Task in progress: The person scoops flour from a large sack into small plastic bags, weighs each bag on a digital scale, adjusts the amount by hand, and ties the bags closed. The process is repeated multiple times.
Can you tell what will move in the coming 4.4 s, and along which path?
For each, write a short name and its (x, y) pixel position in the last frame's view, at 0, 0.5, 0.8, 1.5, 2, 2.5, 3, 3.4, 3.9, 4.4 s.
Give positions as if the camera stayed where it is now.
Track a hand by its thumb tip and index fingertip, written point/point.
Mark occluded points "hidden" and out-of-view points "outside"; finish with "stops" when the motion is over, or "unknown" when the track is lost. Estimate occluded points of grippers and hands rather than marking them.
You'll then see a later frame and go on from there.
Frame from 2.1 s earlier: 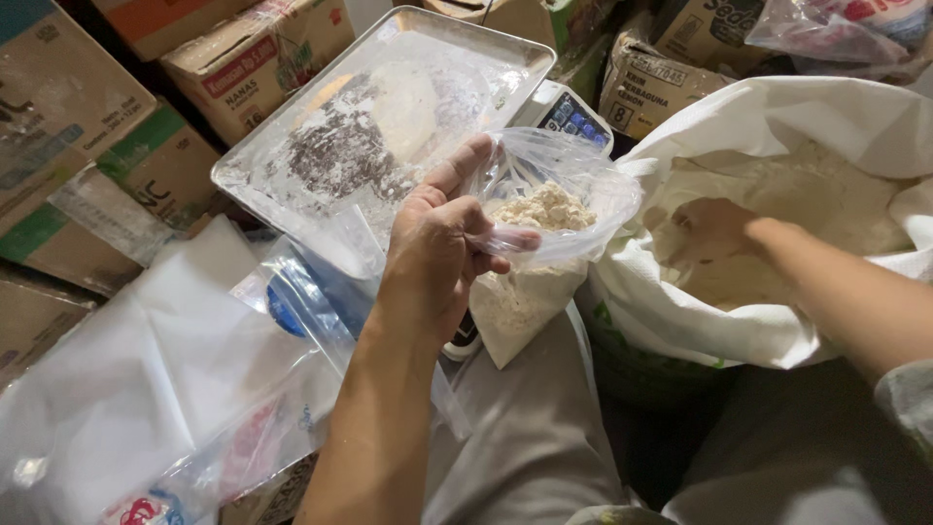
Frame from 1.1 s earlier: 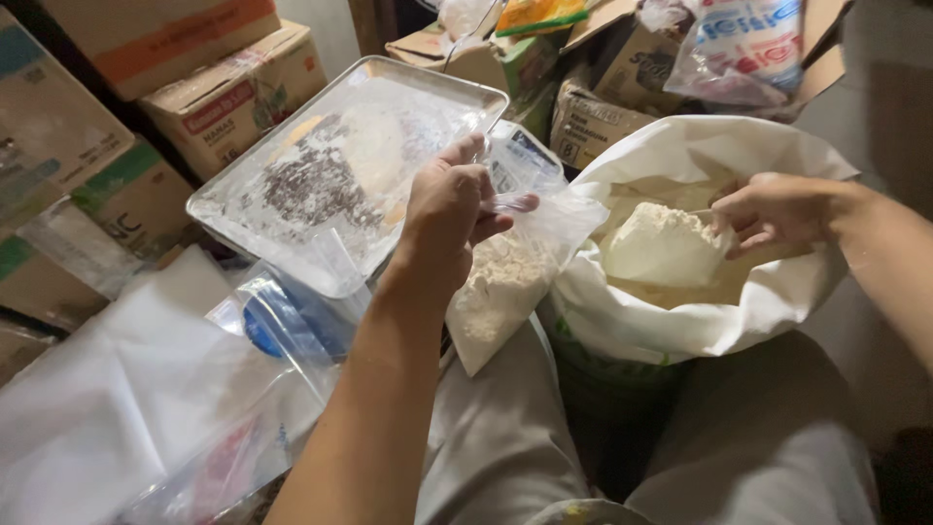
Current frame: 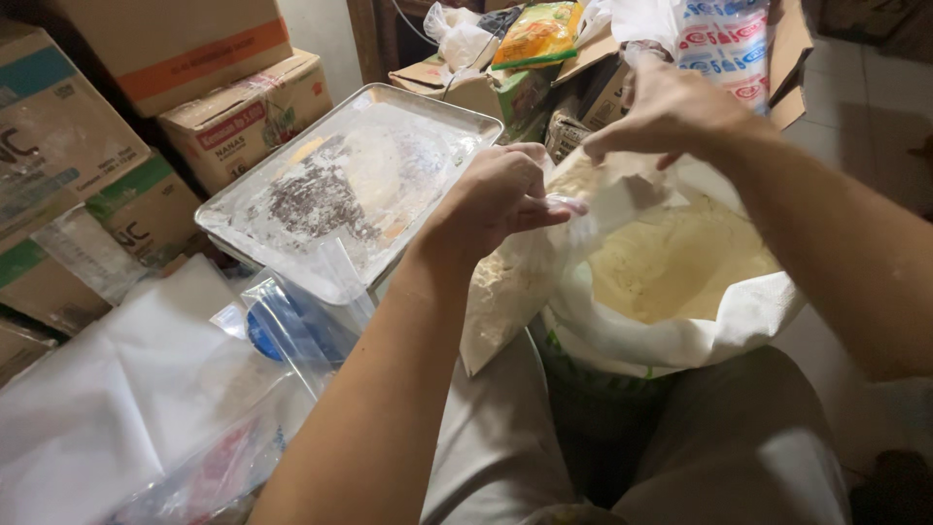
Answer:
clear plastic bag of flour: (510, 277) (493, 276) (489, 279) (472, 286) (470, 295) (463, 294) (461, 293) (461, 293) (467, 287) (479, 272)
translucent plastic measuring cup: (605, 182) (540, 187) (504, 199) (474, 211) (474, 217) (471, 204) (478, 192) (497, 159) (539, 119) (605, 103)
left hand: (540, 191)/(557, 168) (478, 207)/(492, 152) (453, 213)/(464, 151) (402, 248)/(410, 177) (410, 240)/(426, 167) (418, 230)/(437, 163) (422, 218)/(445, 148) (416, 213)/(439, 144) stops
right hand: (597, 155)/(642, 90) (546, 157)/(535, 109) (531, 198)/(488, 156) (537, 185)/(533, 163) (448, 189)/(442, 152) (458, 256)/(469, 160) (492, 228)/(484, 148) (481, 192)/(507, 54) (550, 109)/outside (682, 49)/(634, 22)

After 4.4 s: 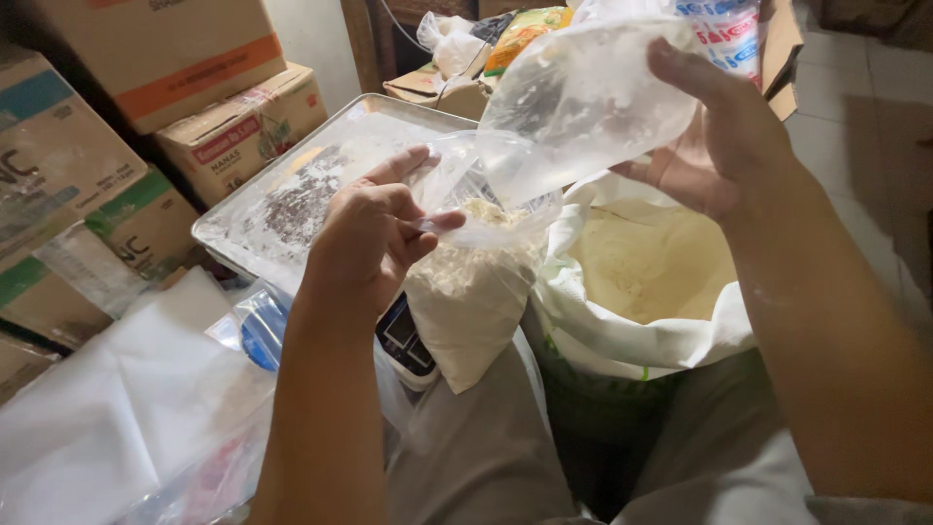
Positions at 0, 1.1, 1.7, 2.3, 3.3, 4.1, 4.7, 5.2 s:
clear plastic bag of flour: (471, 274) (483, 259) (492, 256) (492, 252) (496, 259) (481, 272) (476, 270) (466, 288)
translucent plastic measuring cup: (586, 105) (681, 247) (648, 269) (634, 264) (630, 300) (654, 241) (662, 129) (559, 142)
left hand: (410, 214)/(429, 152) (417, 214)/(441, 152) (422, 219)/(445, 156) (420, 217)/(444, 155) (425, 227)/(446, 164) (429, 203)/(447, 147) (434, 195)/(450, 145) (436, 186)/(453, 137)
right hand: (655, 50)/(613, 26) (673, 250)/(684, 205) (665, 277)/(665, 223) (639, 295)/(660, 225) (657, 292)/(637, 286) (702, 235)/(687, 240) (729, 95)/(733, 108) (562, 116)/(569, 41)

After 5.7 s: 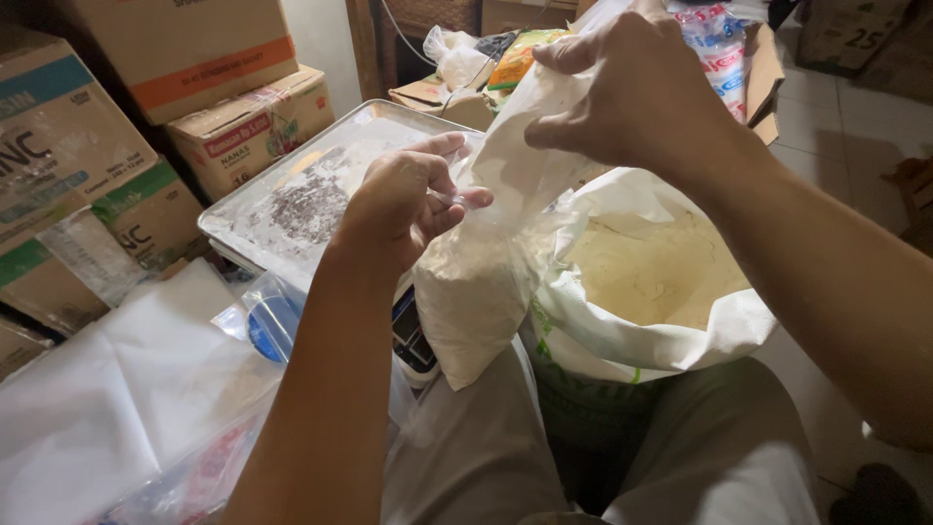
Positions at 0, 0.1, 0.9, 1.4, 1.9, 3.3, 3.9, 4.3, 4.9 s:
clear plastic bag of flour: (474, 284) (474, 286) (475, 281) (475, 280) (483, 268) (460, 253) (442, 115) (356, 76) (351, 116)
translucent plastic measuring cup: (536, 139) (536, 136) (558, 147) (578, 168) (640, 232) hidden hidden hidden hidden
left hand: (444, 187)/(464, 139) (444, 188)/(463, 139) (434, 193)/(455, 141) (431, 191)/(451, 143) (428, 202)/(449, 151) (386, 173)/(420, 147) outside outside outside
right hand: (537, 140)/(546, 59) (535, 134)/(542, 51) (591, 113)/(607, 82) (633, 144)/(637, 136) (693, 218)/(704, 209) (535, 129)/(555, 126) outside outside outside/(433, 7)

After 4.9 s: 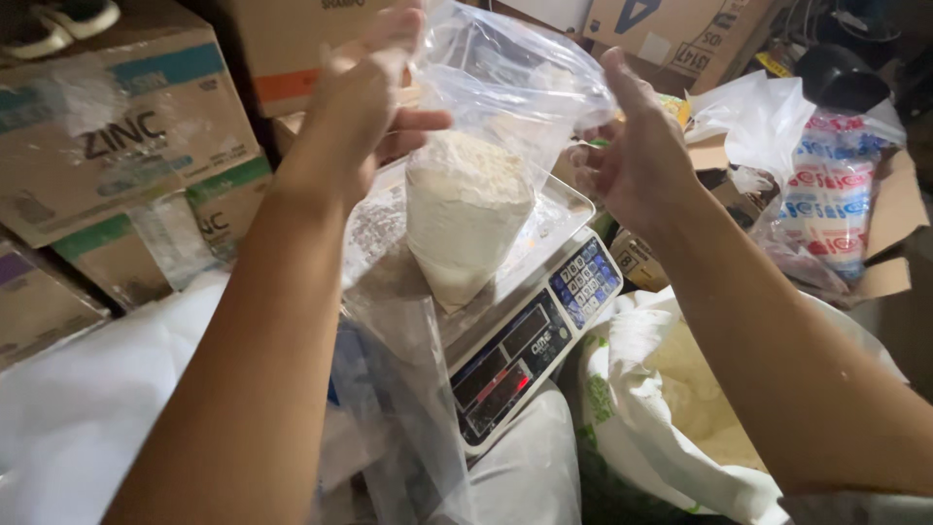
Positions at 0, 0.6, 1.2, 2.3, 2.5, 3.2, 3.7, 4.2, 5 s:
clear plastic bag of flour: (478, 175) (479, 206) stops
blue plastic scoop: (329, 365) (329, 365) (377, 376) (289, 424) (112, 374) outside outside outside hidden
empty clear plastic bags: (401, 401) (401, 401) (449, 363) (376, 306) (317, 256) (239, 350) (252, 366) (210, 425) (242, 385)
left hand: (403, 37)/(400, 38) (393, 365)/(394, 351) (438, 410)/(416, 386) (290, 313)/(263, 295) (169, 284)/(134, 258) (170, 372)/(161, 333) (254, 382)/(250, 362) (325, 342)/(327, 315) (672, 398)/(669, 364)
right hand: (613, 68)/(601, 87) (458, 405)/(463, 387) (531, 374)/(517, 383) (444, 289)/(428, 309) (374, 231)/(348, 240) (258, 360)/(305, 305) (310, 405)/(318, 362) (359, 390)/(357, 378) (693, 372)/(682, 363)

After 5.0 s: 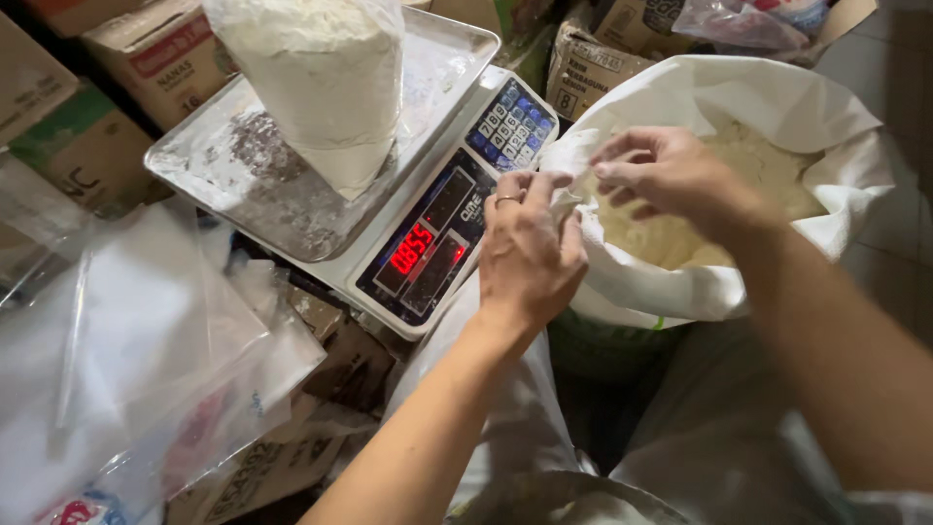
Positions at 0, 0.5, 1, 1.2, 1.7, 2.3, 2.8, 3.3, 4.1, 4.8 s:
translucent plastic measuring cup: hidden hidden hidden hidden hidden (622, 214) (624, 204) (643, 192) (696, 158) outside
left hand: (568, 209)/(561, 175) (621, 179)/(608, 157) (600, 170)/(587, 149) (597, 158)/(586, 137) (595, 153)/(599, 143) (594, 138)/(543, 131) (584, 139)/(557, 99) (612, 174)/(578, 172) (585, 136)/(489, 99) outside
right hand: (601, 179)/(594, 176) (628, 218)/(647, 198) (619, 225)/(651, 204) (637, 214)/(664, 199) (637, 175)/(696, 158) (619, 199)/(618, 202) (653, 206)/(642, 215) (687, 195)/(665, 195) (771, 132)/(738, 132) outside

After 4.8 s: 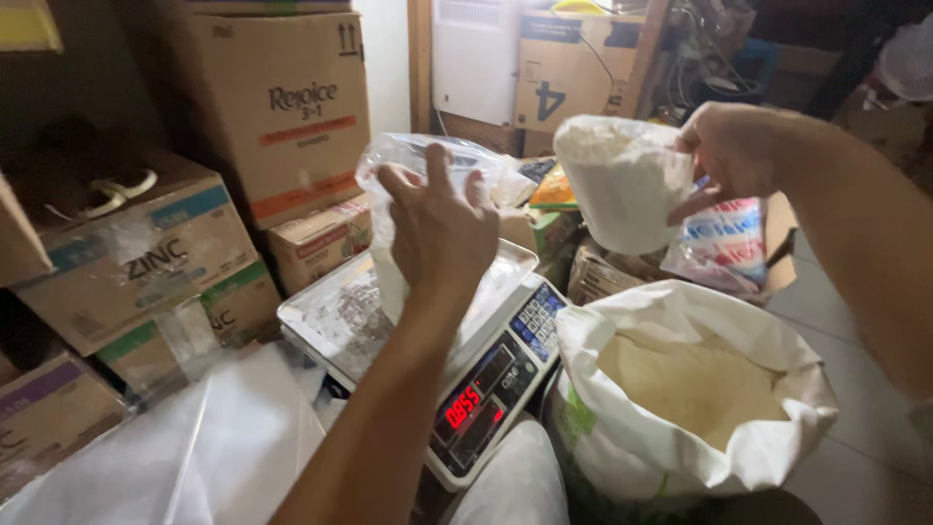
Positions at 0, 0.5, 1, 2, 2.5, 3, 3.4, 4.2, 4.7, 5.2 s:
clear plastic bag of flour: (401, 219) (430, 248) (422, 256) stops
translucent plastic measuring cup: (624, 182) (536, 116) (495, 123) (483, 131) (496, 129) (519, 132) (516, 123) (488, 124) (498, 120) (502, 119)
left hand: (478, 180)/(445, 156) (417, 152)/(394, 158) (418, 172)/(423, 161) (413, 164)/(417, 129) (410, 162)/(403, 122) (385, 110)/(382, 110) (387, 103)/(372, 98) (357, 129)/(378, 156) (352, 131)/(371, 160) (354, 137)/(363, 164)
right hand: (678, 148)/(656, 175) (586, 153)/(585, 116) (529, 99)/(517, 79) (491, 94)/(489, 65) (515, 94)/(510, 74) (552, 100)/(558, 97) (539, 98)/(545, 83) (499, 98)/(528, 78) (518, 87)/(544, 79) (528, 96)/(543, 73)

